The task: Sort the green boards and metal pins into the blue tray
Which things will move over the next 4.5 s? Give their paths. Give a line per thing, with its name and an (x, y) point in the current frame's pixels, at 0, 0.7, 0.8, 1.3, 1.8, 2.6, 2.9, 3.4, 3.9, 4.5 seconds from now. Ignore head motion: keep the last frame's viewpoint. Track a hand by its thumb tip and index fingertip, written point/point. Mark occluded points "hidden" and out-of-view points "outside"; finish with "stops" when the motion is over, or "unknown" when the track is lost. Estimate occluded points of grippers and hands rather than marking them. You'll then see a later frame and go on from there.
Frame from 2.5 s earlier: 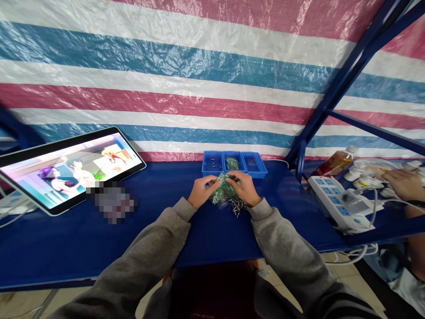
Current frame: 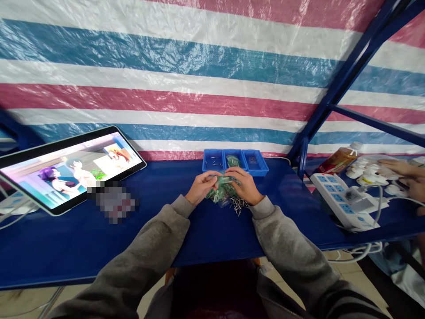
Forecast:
pile of bagged green boards: (218, 194) (218, 194) (218, 194) (218, 194) (222, 189) (223, 189) (226, 189) stops
pile of metal pins: (239, 205) (239, 205) (239, 205) (239, 205) (237, 206) (236, 203) (233, 199) (232, 198) (232, 196) (232, 195)
green board in clear bag: (224, 181) (221, 183) (222, 187) (236, 182) hidden hidden hidden hidden hidden hidden
left hand: (216, 177)/(220, 177) (218, 180)/(214, 188) (212, 174)/(212, 185) (214, 176)/(213, 179) (223, 190)/(224, 190) unknown
right hand: (228, 179)/(222, 177) (225, 182)/(227, 185) (224, 188)/(228, 190) (238, 171)/(239, 171) (239, 222)/(236, 205) (235, 212)/(237, 184) (232, 204)/(234, 179) (231, 202)/(234, 179) stops

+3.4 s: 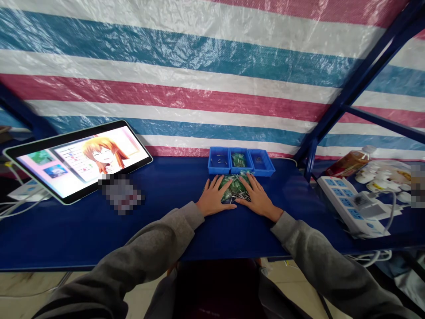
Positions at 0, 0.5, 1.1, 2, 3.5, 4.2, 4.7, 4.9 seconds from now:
left hand: (237, 207)/(233, 180) (236, 200)/(232, 179) (235, 196)/(234, 180) (235, 198)/(234, 178) (234, 196)/(234, 179) (232, 193)/(233, 182) (231, 190)/(233, 182) (234, 184)/(235, 181)
right hand: (236, 200)/(239, 177) (236, 198)/(238, 179) (236, 197)/(238, 180) (235, 191)/(247, 174) (240, 203)/(241, 196) (241, 197)/(243, 201) (245, 191)/(246, 195) (244, 179)/(244, 185)

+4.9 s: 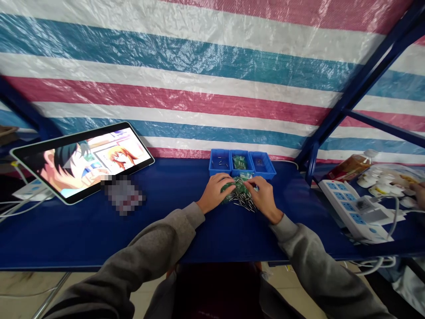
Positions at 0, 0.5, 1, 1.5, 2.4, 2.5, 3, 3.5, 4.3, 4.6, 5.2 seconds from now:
pile of bagged green boards: (237, 187) (228, 191) stops
thin metal pin: (244, 183) (233, 175) (231, 178) (232, 177) (231, 176) (231, 176) (231, 178) (230, 178) (229, 179) (228, 178) (219, 160)
left hand: (235, 186)/(236, 183) (230, 178)/(230, 179) (229, 179)/(229, 179) (228, 178)/(228, 178) (228, 177)/(228, 177) (228, 178)/(228, 178) (227, 177)/(227, 182) (226, 174)/(227, 175) (228, 178)/(229, 173) (229, 178)/(229, 175) (221, 157)/(219, 157)
right hand: (245, 181)/(245, 187) (238, 171)/(238, 176) (236, 178)/(235, 179) (236, 177)/(235, 182) (236, 173)/(237, 179) (236, 173)/(237, 180) (236, 179)/(235, 183) (237, 177)/(235, 180) (234, 182)/(231, 181) (235, 180)/(234, 182) (241, 174)/(237, 176)

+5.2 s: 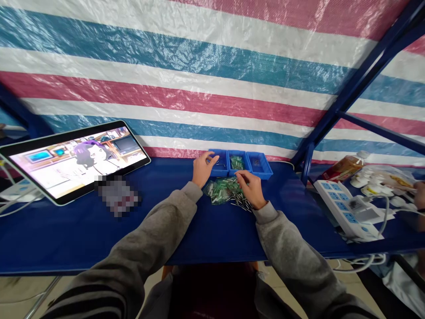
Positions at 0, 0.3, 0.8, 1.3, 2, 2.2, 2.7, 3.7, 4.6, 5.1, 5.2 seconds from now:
green board in clear bag: hidden hidden (220, 187) (229, 178) (231, 176) (233, 176) (230, 176) (229, 180) (230, 176) stops
left hand: (218, 157)/(216, 157) (221, 182)/(215, 180) (216, 188)/(212, 189) (227, 173)/(229, 173) (232, 177)/(227, 182) (232, 177)/(231, 176) (228, 175)/(226, 176) (222, 170)/(223, 183) (221, 168)/(223, 175) (225, 174)/(222, 166) (227, 175)/(224, 167)

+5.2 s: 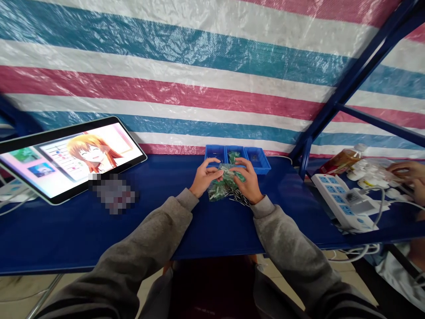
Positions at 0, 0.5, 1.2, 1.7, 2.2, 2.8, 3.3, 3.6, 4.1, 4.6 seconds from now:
left hand: (224, 171)/(222, 163) (229, 178)/(226, 180) (225, 173)/(226, 171) (223, 170)/(221, 168) (223, 170)/(220, 164) (208, 160)/(213, 171) (221, 180)/(223, 176) (221, 180)/(224, 177) (223, 179)/(225, 177) (226, 182)/(227, 180)
right hand: (234, 174)/(229, 171) (235, 170)/(234, 163) (233, 172)/(232, 173) (234, 174)/(228, 170) (237, 171)/(231, 166) (235, 171)/(236, 174) (239, 170)/(238, 167) (237, 171)/(235, 170) (235, 172)/(231, 172) (234, 172)/(231, 172)

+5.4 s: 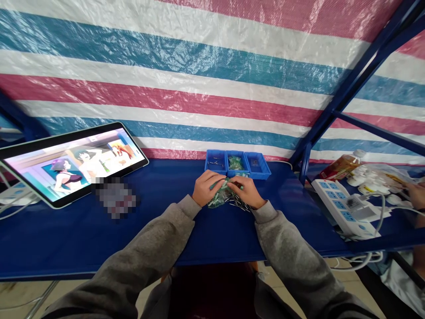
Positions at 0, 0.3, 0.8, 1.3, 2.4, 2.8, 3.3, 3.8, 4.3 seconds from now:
left hand: (223, 181)/(226, 177) (226, 181)/(223, 184) (222, 177)/(218, 189) (228, 185)/(225, 186) (223, 179)/(219, 184) (220, 174)/(223, 171) (226, 181)/(226, 185) (224, 179)/(221, 184) (224, 181)/(225, 180)
right hand: (227, 183)/(227, 187) (232, 178)/(228, 180) (233, 181)/(226, 178) (238, 175)/(233, 169) (234, 177)/(229, 172) (231, 180)/(226, 180) (230, 180)/(230, 172) (235, 181)/(226, 175) (231, 179)/(230, 172)

